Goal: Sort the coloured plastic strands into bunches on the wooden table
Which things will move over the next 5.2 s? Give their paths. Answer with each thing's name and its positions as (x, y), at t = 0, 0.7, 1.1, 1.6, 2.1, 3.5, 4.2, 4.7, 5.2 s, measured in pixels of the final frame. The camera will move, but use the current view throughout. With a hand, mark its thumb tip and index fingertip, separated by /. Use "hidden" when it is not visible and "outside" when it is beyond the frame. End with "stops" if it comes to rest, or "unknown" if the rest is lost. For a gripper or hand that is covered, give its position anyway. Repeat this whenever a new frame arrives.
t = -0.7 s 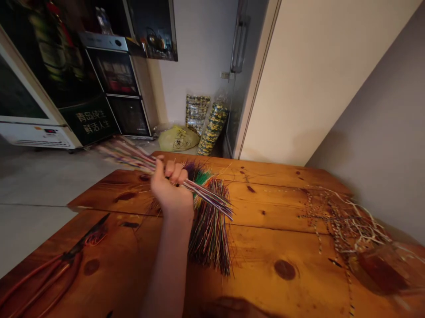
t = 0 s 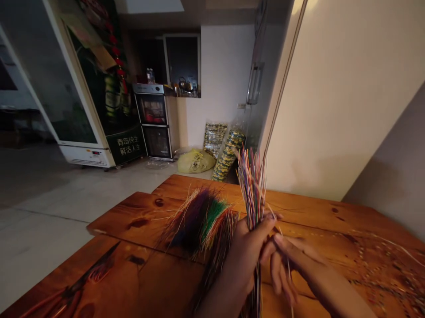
bundle of multicoloured plastic strands: (255, 231) (261, 240) (277, 247) (257, 239) (252, 239) (273, 246) (269, 244) (278, 248) (248, 235)
pale yellow plastic strand: (282, 245) (290, 253) (314, 261) (299, 260) (289, 254) (324, 255) (318, 247) (361, 242) outside
left hand: (276, 218)/(278, 218) (287, 227)/(284, 235) (309, 245)/(305, 254) (278, 219)/(271, 222) (275, 220)/(264, 230) (309, 248)/(298, 249) (303, 238)/(291, 240) (315, 253)/(298, 248) (273, 223)/(258, 226)
right hand: (270, 237)/(257, 258) (305, 222)/(294, 218) (308, 219)/(303, 229) (287, 238)/(286, 256) (284, 236)/(276, 236) (345, 224)/(345, 235) (306, 230)/(300, 230) (379, 223)/(378, 220) outside

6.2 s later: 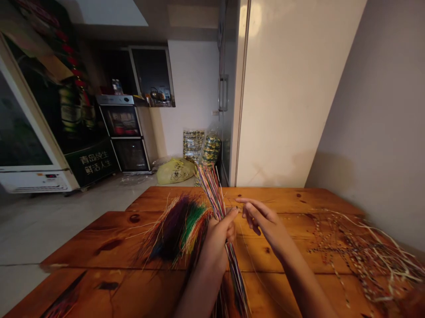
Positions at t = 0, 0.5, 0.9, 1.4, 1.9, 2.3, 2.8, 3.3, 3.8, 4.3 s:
bundle of multicoloured plastic strands: (224, 231) (221, 231) (234, 233) (226, 229) (188, 213) (223, 231) (225, 231) (225, 231) (229, 233) (239, 236)
pale lilac plastic strand: hidden hidden (246, 209) (265, 206) (323, 197) (257, 216) (255, 226) (256, 227) (260, 227) (275, 234)
left hand: (241, 210)/(232, 220) (228, 202)/(232, 210) (247, 214)/(243, 226) (238, 208)/(241, 219) (198, 201)/(204, 209) (245, 216)/(242, 223) (257, 226)/(249, 231) (255, 226)/(249, 230) (257, 227)/(253, 231) (271, 241)/(269, 245)
right hand: (248, 204)/(238, 202) (264, 218)/(269, 226) (247, 208)/(245, 210) (270, 199)/(270, 210) (341, 195)/(340, 201) (260, 215)/(263, 224) (253, 219)/(253, 223) (255, 220)/(255, 223) (256, 224)/(260, 224) (290, 204)/(291, 207)

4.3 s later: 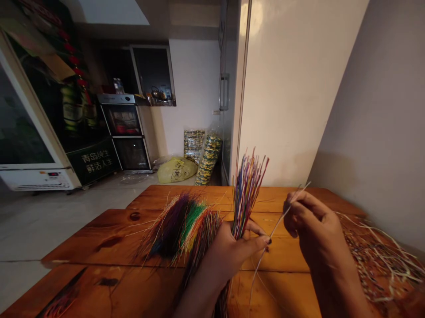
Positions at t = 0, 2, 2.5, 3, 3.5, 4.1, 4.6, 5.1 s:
bundle of multicoloured plastic strands: (237, 234) (238, 234) (209, 225) (210, 228) (220, 227) (222, 229) (234, 237) (233, 235)
pale lilac plastic strand: (274, 231) (322, 218) (312, 197) (249, 211) hidden hidden hidden hidden
dark brown plastic strand: hidden hidden hidden hidden hidden hidden (246, 216) (255, 207)
left hand: (269, 239)/(267, 243) (266, 248)/(261, 248) (229, 206)/(223, 215) (230, 205)/(219, 216) (247, 215)/(242, 220) (236, 206)/(234, 220) (254, 226)/(250, 241) (251, 217)/(244, 233)
right hand: (288, 202)/(290, 205) (354, 202)/(354, 205) (323, 195)/(328, 203) (250, 209)/(249, 216) (246, 207)/(239, 216) (250, 213)/(245, 219) (245, 212)/(247, 212) (256, 205)/(259, 214)

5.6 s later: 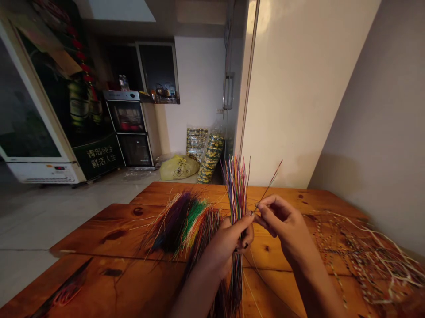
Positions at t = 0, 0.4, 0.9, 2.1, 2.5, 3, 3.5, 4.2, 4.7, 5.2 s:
bundle of multicoloured plastic strands: (238, 231) (238, 231) (205, 216) (240, 228) stops
left hand: (252, 214)/(250, 228) (255, 214)/(264, 228) (218, 194)/(219, 200) (255, 215)/(256, 227) (257, 216)/(254, 227) (256, 216)/(255, 228) (256, 216)/(259, 226) (254, 217)/(256, 224) stops
right hand: (256, 204)/(261, 211) (287, 196)/(291, 202) (353, 203)/(364, 213) (260, 200)/(261, 206) (261, 201)/(263, 207) (260, 204)/(264, 208) (261, 204)/(265, 209) (260, 207)/(262, 209) stops

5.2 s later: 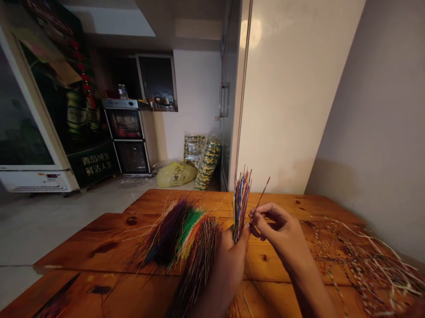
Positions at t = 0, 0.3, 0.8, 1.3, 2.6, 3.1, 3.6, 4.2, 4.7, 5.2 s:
bundle of multicoloured plastic strands: (236, 240) (237, 240) (240, 241) (237, 240) (236, 241) (240, 243) (240, 245) (230, 240) (229, 237) (217, 231)
dark brown plastic strand: (254, 212) (254, 213) (259, 211) (265, 208) (260, 213) (271, 217) (278, 218) (248, 216) (246, 215) (321, 196)
left hand: (249, 225)/(250, 230) (247, 225)/(249, 231) (251, 227)/(254, 235) (251, 226)/(257, 240) (249, 226)/(255, 235) (253, 230)/(261, 245) (255, 233)/(264, 250) (244, 222)/(247, 236) (243, 222)/(234, 237) (232, 213)/(231, 225)
right hand: (252, 215)/(255, 217) (252, 217)/(255, 219) (256, 215)/(262, 217) (270, 206)/(269, 208) (257, 212)/(258, 215) (272, 211)/(275, 215) (287, 208)/(292, 208) (265, 207)/(259, 204) (246, 216)/(246, 223) (325, 200)/(325, 200)

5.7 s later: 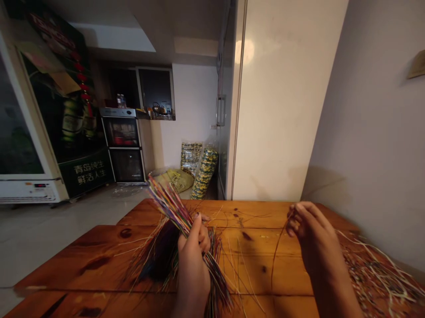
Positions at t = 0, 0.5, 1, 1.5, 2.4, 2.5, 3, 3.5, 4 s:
bundle of multicoloured plastic strands: (193, 238) (227, 251) (230, 252) (226, 250) (231, 253) (235, 256) (217, 249) (186, 236) (187, 236)
dark brown plastic strand: (292, 213) (251, 225) (266, 231) (259, 224) (278, 222) (293, 226) (328, 226) (299, 223) (260, 220)
left hand: (202, 214)/(206, 222) (249, 239)/(247, 247) (255, 242)/(253, 249) (249, 239)/(245, 242) (254, 243)/(252, 250) (258, 247)/(256, 253) (239, 235)/(235, 241) (201, 212)/(201, 216) (200, 212)/(201, 216)
right hand: (295, 207)/(294, 211) (253, 223)/(251, 228) (285, 212)/(282, 223) (290, 210)/(280, 211) (295, 205)/(291, 219) (319, 205)/(317, 219) (345, 227)/(352, 234) unknown

